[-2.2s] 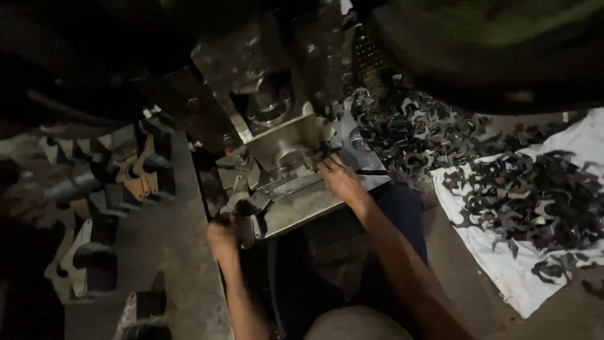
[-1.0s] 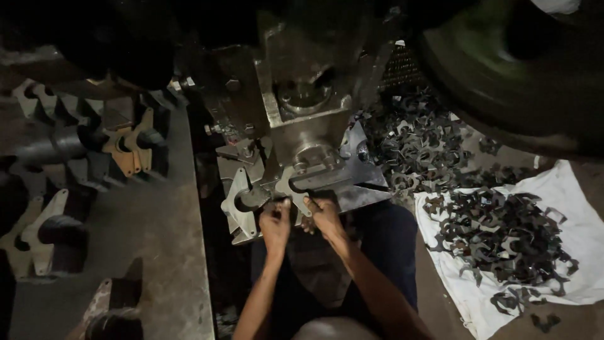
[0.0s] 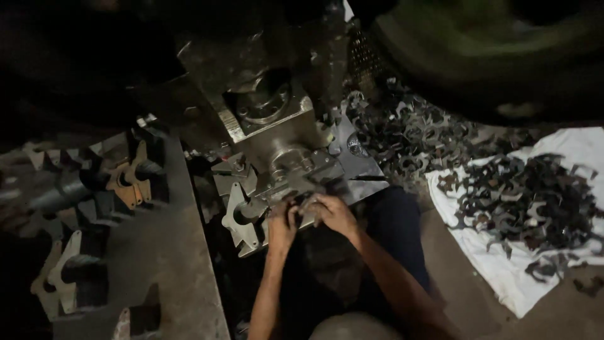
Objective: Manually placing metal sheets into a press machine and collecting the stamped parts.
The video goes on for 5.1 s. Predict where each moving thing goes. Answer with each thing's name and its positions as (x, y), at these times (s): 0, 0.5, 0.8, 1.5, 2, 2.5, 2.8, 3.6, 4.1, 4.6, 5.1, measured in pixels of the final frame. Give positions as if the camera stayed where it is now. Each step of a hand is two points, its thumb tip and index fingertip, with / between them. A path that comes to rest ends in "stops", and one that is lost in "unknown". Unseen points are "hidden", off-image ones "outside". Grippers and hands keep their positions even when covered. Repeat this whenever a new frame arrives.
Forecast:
grey notched metal plate: (232, 221) (232, 221) (231, 212) (264, 215) (286, 199) (286, 193) (302, 187) (294, 188) (306, 182) (370, 153) hidden
grey notched metal plate: hidden hidden hidden (235, 217) (235, 217) (235, 217) (235, 217) (235, 217) (231, 211) (234, 213) (289, 203)
left hand: (293, 207)/(291, 201) (231, 220)/(217, 235) (231, 219)/(227, 231) (263, 212)/(258, 225) (285, 207)/(284, 212) (292, 213)/(285, 210) (293, 198)/(288, 184) (245, 227)/(226, 227) (238, 215)/(227, 234) (230, 219)/(223, 225) (280, 206)/(287, 219)
right hand: (316, 203)/(310, 204) (316, 193)/(309, 189) (312, 188)/(319, 163) (352, 179)/(337, 182) (302, 203)/(302, 212) (308, 194)/(303, 200) (318, 186)/(309, 189) (318, 202)/(307, 198) (313, 187)/(319, 167) (387, 144)/(362, 152) (301, 209)/(303, 221)

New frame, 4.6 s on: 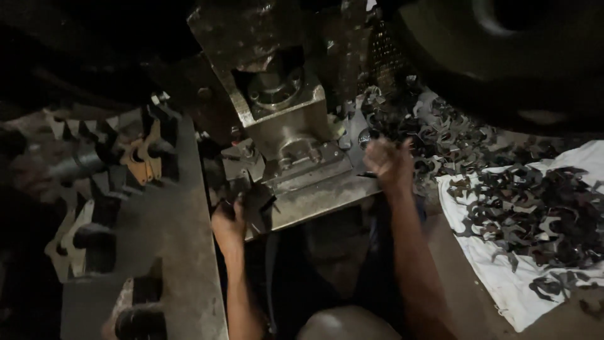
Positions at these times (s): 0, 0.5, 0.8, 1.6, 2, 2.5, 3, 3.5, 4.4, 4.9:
grey notched metal plate: (243, 202) (298, 196) (295, 192) (307, 184) (305, 180) (305, 180) (316, 177) hidden hidden hidden
grey notched metal plate: hidden (244, 211) (244, 211) (244, 211) (244, 211) (244, 211) (242, 208) (293, 195) (287, 190) (302, 192)
left hand: (240, 207)/(232, 212) (289, 198)/(295, 211) (299, 205)/(300, 211) (295, 192)/(293, 185) (308, 211)/(310, 205) (259, 209)/(251, 209) (242, 212)/(237, 218) (289, 190)/(293, 205) (294, 209)/(289, 206) (290, 188)/(291, 186)
right hand: (401, 143)/(375, 150) (309, 202)/(310, 215) (310, 198)/(311, 211) (329, 182)/(316, 178) (322, 200)/(317, 192) (323, 191)/(321, 182) (334, 185)/(331, 177) (308, 203)/(306, 214) (311, 189)/(306, 205) (332, 185)/(320, 180)

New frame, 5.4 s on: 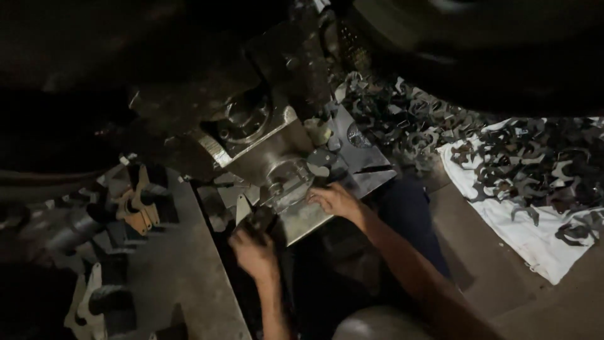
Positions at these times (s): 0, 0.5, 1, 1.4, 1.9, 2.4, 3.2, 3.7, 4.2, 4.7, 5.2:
grey notched metal plate: (292, 186) (295, 182) (345, 131) hidden hidden hidden hidden hidden hidden hidden hidden
grey notched metal plate: (243, 216) (235, 225) (261, 226) (286, 202) (280, 199) (292, 198) (290, 192) (297, 180) hidden hidden hidden
grey notched metal plate: hidden hidden (234, 234) (234, 234) (234, 234) (234, 234) (234, 234) (235, 229) (267, 224) (239, 231) (248, 225)
left hand: (259, 234)/(247, 229) (239, 229)/(234, 242) (260, 227)/(262, 234) (278, 198)/(283, 210) (290, 219)/(286, 219) (279, 200)/(280, 198) (285, 221)/(279, 217) (234, 240)/(232, 248) (270, 229)/(266, 232) (237, 234)/(227, 246) (245, 228)/(235, 233)
right hand: (321, 200)/(308, 196) (307, 190)/(315, 165) (347, 162)/(334, 157) (300, 207)/(300, 214) (300, 190)/(297, 203) (319, 185)/(309, 184) (311, 197)/(305, 190) (319, 180)/(311, 170) (305, 225)/(302, 236) (302, 236)/(301, 241) (296, 238)/(292, 246)

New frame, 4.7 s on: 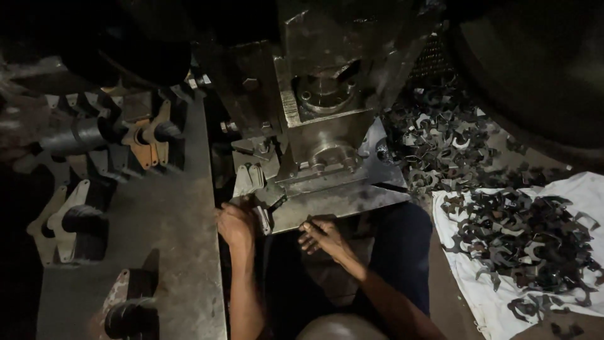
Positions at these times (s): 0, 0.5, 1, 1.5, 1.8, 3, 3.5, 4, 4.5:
grey notched metal plate: (247, 196) (263, 194) (305, 183) (300, 180) (319, 175) (321, 175) (333, 169) hidden hidden
grey notched metal plate: hidden hidden (246, 195) (246, 195) (246, 195) (246, 195) (242, 197) (302, 196) (301, 187)
left hand: (244, 198)/(228, 206) (260, 196)/(248, 196) (302, 193)/(299, 192) (303, 200)/(301, 199) (314, 184)/(306, 171) (272, 199)/(265, 196) (240, 201)/(229, 209) (296, 191)/(296, 202) (294, 183)/(292, 192)
right hand: (306, 224)/(301, 229) (302, 224)/(293, 231) (319, 190)/(315, 204) (327, 181)/(319, 193) (342, 177)/(326, 185) (338, 194)/(336, 187) (339, 179)/(342, 166) (365, 175)/(344, 180) (314, 190)/(309, 195)

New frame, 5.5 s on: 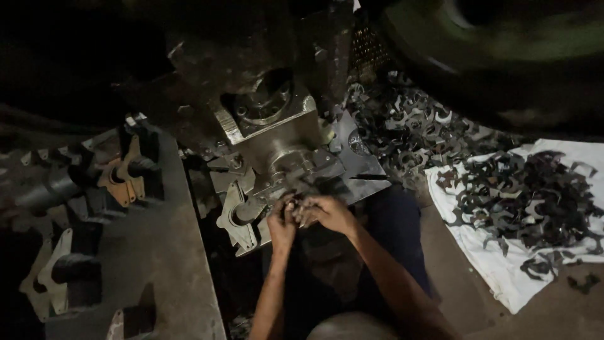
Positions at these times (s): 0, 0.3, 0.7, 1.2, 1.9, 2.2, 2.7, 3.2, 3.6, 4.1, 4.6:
grey notched metal plate: (293, 182) (296, 181) (296, 181) (305, 171) hidden hidden hidden hidden hidden hidden hidden
grey notched metal plate: (227, 220) (227, 220) (227, 220) (225, 214) (279, 215) (278, 198) (276, 194) (298, 187) (297, 182) (297, 182) (312, 170)
grey notched metal plate: hidden hidden hidden hidden (229, 220) (229, 220) (229, 220) (229, 220) (229, 220) (229, 213) (271, 220)
left hand: (289, 205)/(290, 196) (301, 212)/(302, 206) (242, 217)/(228, 213) (221, 220)/(213, 233) (271, 216)/(269, 219) (278, 204)/(278, 209) (278, 210)/(274, 207) (284, 197)/(282, 186) (283, 211)/(282, 204) (228, 221)/(220, 238) (265, 222)/(266, 231)
right hand: (305, 208)/(301, 208) (305, 201)/(304, 200) (305, 198)/(304, 192) (305, 185)/(309, 167) (303, 221)/(293, 230) (295, 203)/(296, 218) (294, 195)/(293, 205) (320, 181)/(307, 179) (317, 204)/(311, 198) (313, 193)/(306, 181) (323, 180)/(317, 168)

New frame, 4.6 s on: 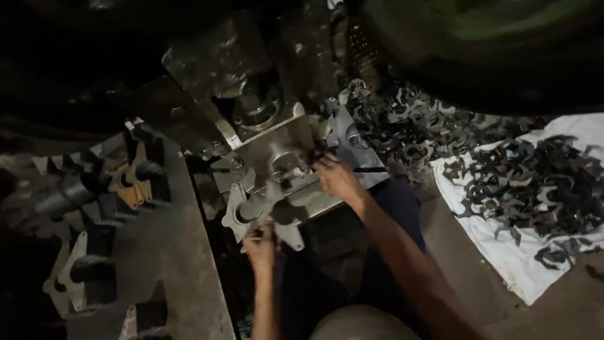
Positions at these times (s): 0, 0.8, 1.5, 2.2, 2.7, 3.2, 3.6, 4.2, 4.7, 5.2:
grey notched metal plate: (274, 217) (285, 199) (292, 192) (286, 185) (306, 171) (349, 162) hidden hidden hidden hidden
grey notched metal plate: (232, 218) (232, 218) (232, 218) (232, 218) (240, 221) (278, 201) (279, 200) (287, 190) (289, 180) (289, 180)
left hand: (268, 219)/(270, 229) (279, 196)/(283, 207) (279, 196)/(276, 190) (238, 232)/(217, 228) (232, 226)/(231, 230) (270, 198)/(276, 210) (272, 193)/(277, 203) (285, 200)/(274, 187) (280, 202)/(280, 196) (230, 227)/(225, 232)
right hand: (322, 175)/(316, 163) (300, 202)/(298, 209) (314, 181)/(302, 179) (310, 197)/(302, 194) (314, 176)/(315, 163) (362, 156)/(343, 159) (294, 205)/(293, 216) (307, 183)/(294, 198) (307, 200)/(301, 197) (313, 193)/(305, 182)

